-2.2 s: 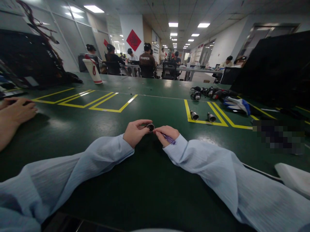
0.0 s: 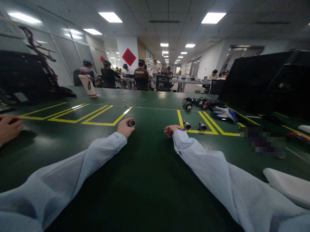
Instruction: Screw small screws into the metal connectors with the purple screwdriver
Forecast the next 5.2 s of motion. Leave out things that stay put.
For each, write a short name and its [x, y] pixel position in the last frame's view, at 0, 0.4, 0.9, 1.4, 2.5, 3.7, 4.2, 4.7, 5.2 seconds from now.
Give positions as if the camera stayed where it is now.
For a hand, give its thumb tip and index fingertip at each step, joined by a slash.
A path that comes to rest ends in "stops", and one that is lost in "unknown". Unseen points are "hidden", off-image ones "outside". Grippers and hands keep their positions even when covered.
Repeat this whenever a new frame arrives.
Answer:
round metal connector: [131, 123] [134, 119] [151, 131] [152, 134] [151, 151] [150, 159] stops
purple screwdriver: [174, 130] [177, 127] [167, 133] [169, 135] [173, 145] [174, 149] [175, 156] [176, 155] [175, 153]
left hand: [134, 127]/[133, 119] [137, 123]/[137, 118] [156, 137]/[154, 128] [156, 139]/[157, 132] [157, 159]/[154, 146] [154, 168]/[154, 153] stops
right hand: [168, 127]/[166, 128] [170, 124]/[170, 127] [164, 132]/[165, 132] [161, 135]/[162, 136] [163, 147]/[163, 148] [163, 152]/[164, 154] [162, 157]/[163, 161] [162, 156]/[164, 160] [163, 157]/[164, 158]

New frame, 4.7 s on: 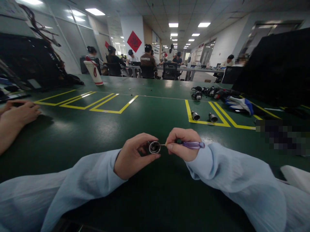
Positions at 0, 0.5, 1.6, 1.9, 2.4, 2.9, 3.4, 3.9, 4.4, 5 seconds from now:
purple screwdriver: [183, 145] [182, 142] [179, 146] [175, 154] [171, 165] [170, 164] [168, 168] [170, 166] [172, 162] [177, 152]
left hand: [158, 156]/[159, 142] [157, 156]/[158, 141] [157, 151]/[158, 136] [153, 146]/[158, 137] [149, 144]/[158, 138] [149, 145]/[160, 138] [149, 145]/[159, 138] [149, 145]/[159, 138] [151, 147]/[159, 137] [153, 146]/[158, 136]
right hand: [168, 144]/[170, 149] [169, 146]/[170, 147] [166, 144]/[167, 147] [164, 149]/[164, 153] [160, 159]/[159, 162] [160, 158]/[158, 160] [157, 164]/[157, 165] [160, 160]/[157, 163] [162, 157]/[160, 160] [166, 148]/[164, 153]

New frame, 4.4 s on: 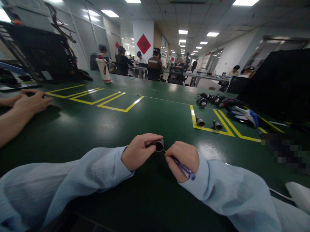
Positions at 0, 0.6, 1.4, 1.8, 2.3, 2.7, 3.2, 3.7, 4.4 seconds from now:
purple screwdriver: [179, 164] [184, 155] [180, 162] [180, 166] [175, 174] [176, 175] stops
right hand: [169, 158]/[167, 161] [172, 150]/[171, 155] [170, 156]/[168, 158] [170, 159]/[167, 161] [167, 165]/[166, 168] [166, 166]/[165, 169] [166, 168]/[167, 169] [168, 167]/[168, 171] [169, 166]/[168, 170]

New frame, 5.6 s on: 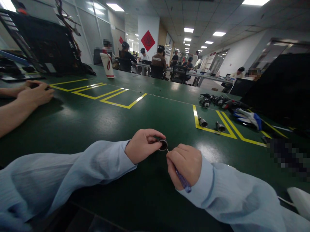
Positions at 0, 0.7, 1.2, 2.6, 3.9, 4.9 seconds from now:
round metal connector: [163, 145] [162, 144] [161, 145] [159, 117] [165, 125] [165, 126]
purple screwdriver: [178, 171] [185, 163] [183, 166] [185, 124] [183, 130] [183, 131]
left hand: [164, 145]/[167, 139] [164, 144]/[167, 139] [163, 144]/[168, 140] [165, 123]/[164, 115] [171, 129]/[167, 128] [169, 128]/[167, 128]
right hand: [171, 162]/[167, 163] [174, 156]/[171, 159] [172, 157]/[170, 159] [188, 123]/[180, 123] [183, 128]/[179, 128] [178, 129]/[179, 128]

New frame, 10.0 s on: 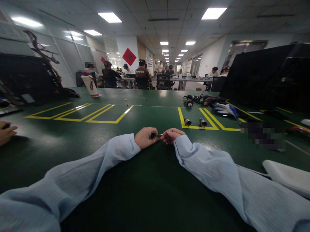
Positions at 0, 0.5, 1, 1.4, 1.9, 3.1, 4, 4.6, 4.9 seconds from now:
purple screwdriver: [168, 135] [176, 135] [173, 136] [171, 140] [169, 139] [169, 143] [170, 143] [169, 142] [170, 139]
left hand: [159, 139]/[156, 138] [161, 141]/[155, 138] [162, 142]/[156, 138] [161, 141]/[156, 138] [159, 136]/[155, 134] [158, 132]/[156, 135] [161, 141]/[158, 137] stops
right hand: [166, 133]/[165, 135] [166, 132]/[166, 133] [170, 129]/[164, 135] [162, 138]/[160, 140] [161, 137]/[159, 139] [162, 150]/[165, 146] [169, 145]/[166, 145] [169, 145]/[167, 143] [170, 143]/[168, 141]

